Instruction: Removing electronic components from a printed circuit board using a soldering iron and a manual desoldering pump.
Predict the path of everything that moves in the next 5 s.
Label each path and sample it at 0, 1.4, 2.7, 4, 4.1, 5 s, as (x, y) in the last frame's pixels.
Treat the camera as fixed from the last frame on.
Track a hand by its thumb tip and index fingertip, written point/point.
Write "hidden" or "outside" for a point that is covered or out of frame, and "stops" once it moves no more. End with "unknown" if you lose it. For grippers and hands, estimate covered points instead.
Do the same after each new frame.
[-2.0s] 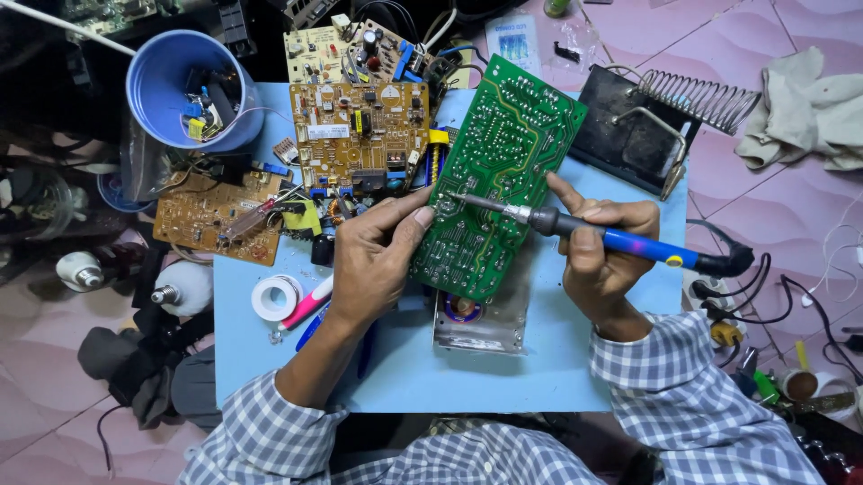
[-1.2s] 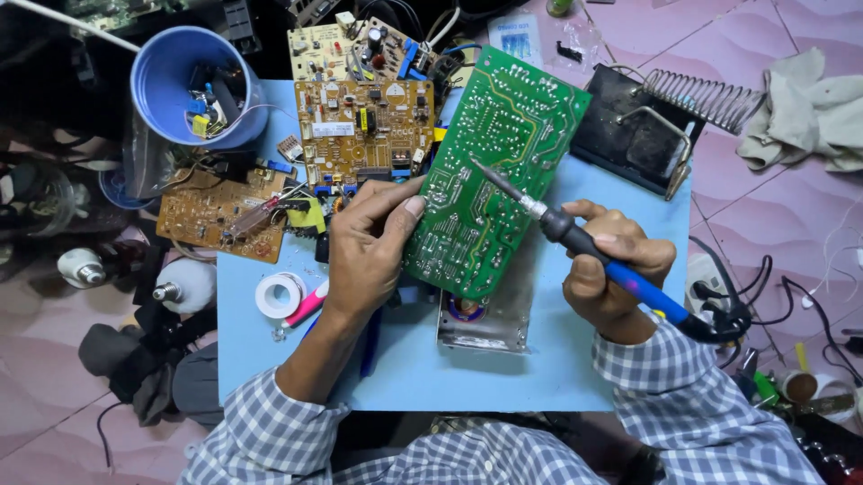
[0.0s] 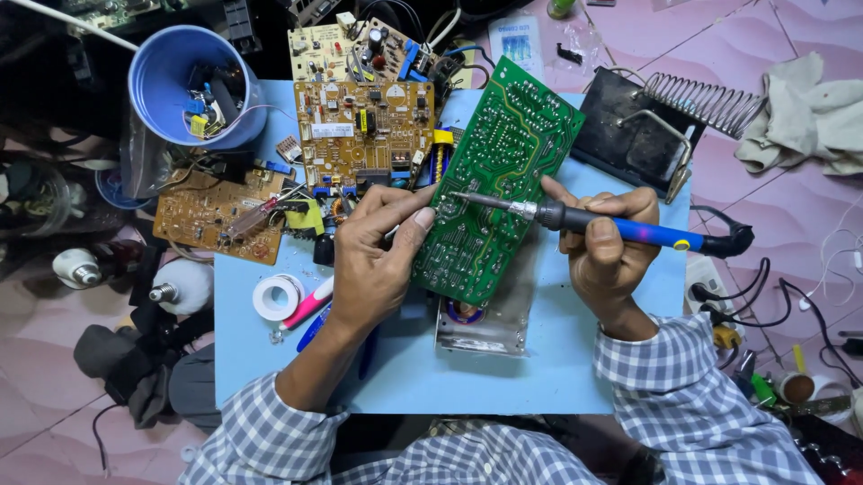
blue soldering iron: (596, 224) (595, 226) (588, 247) (573, 269) (573, 269) (597, 265)
right hand: (600, 220)/(597, 214) (594, 222)/(590, 216) (567, 240)/(579, 234) (543, 265)/(558, 251) (542, 264)/(558, 250) (570, 255)/(581, 240)

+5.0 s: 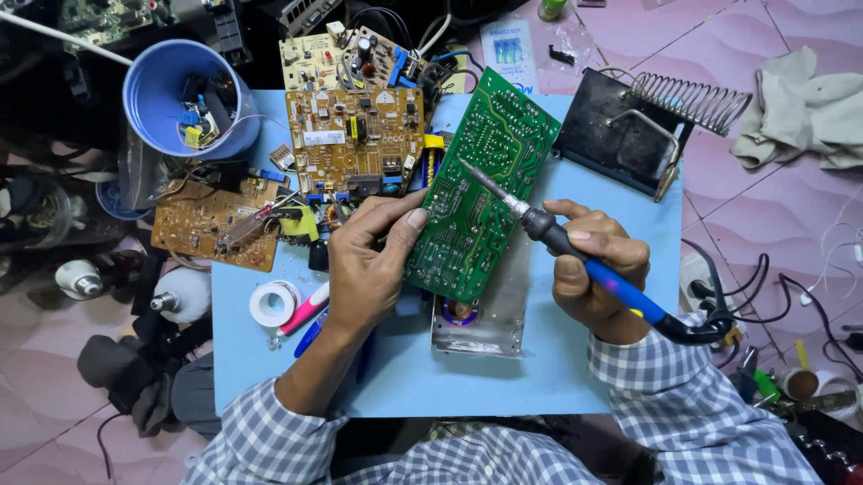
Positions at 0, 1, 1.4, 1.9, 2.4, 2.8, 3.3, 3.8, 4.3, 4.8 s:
green printed circuit board: (481, 186) (519, 227) (517, 225) (533, 229) (528, 223) (528, 223) (530, 219) (526, 205) (527, 200) (524, 220)
blue soldering iron: (588, 265) (578, 126) (591, 124) (598, 132) (590, 120) (589, 120) (588, 119) (581, 118) stops
purple screwdriver with brass cap: hidden (367, 272) (367, 272) (369, 267) (372, 299) (460, 248) (481, 255) (553, 274) (541, 253) (485, 246)
left hand: (421, 212)/(425, 190) (506, 267)/(511, 239) (364, 315)/(359, 305) (348, 282)/(370, 251) (389, 282)/(377, 271) (483, 255)/(478, 229) (506, 262)/(502, 238) (528, 272)/(560, 245) (531, 264)/(544, 229) (502, 263)/(500, 231)
right hand: (561, 256)/(572, 241) (521, 137)/(570, 100) (547, 137)/(586, 104) (562, 148)/(582, 108) (554, 135)/(588, 103) (556, 135)/(589, 94) (558, 132)/(589, 94) (545, 128)/(579, 104) (542, 144)/(576, 96) (545, 162)/(572, 101)

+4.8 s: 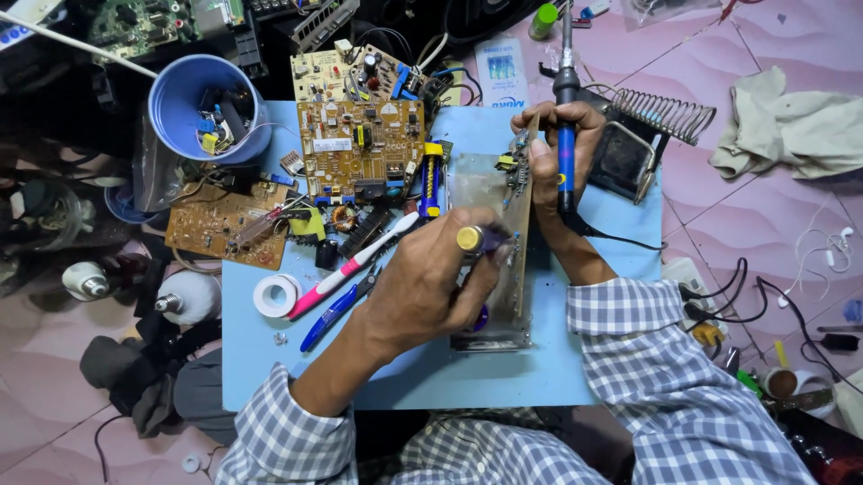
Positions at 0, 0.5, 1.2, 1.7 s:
purple screwdriver with brass cap: (485, 238) (484, 222) (498, 234) (487, 219)
left hand: (500, 254)/(499, 226) (505, 247)/(485, 253) (489, 252)/(481, 261) (503, 242)/(479, 254)
right hand: (537, 166)/(560, 113) (540, 143)/(559, 112) (535, 165)/(560, 109) (532, 144)/(541, 112)

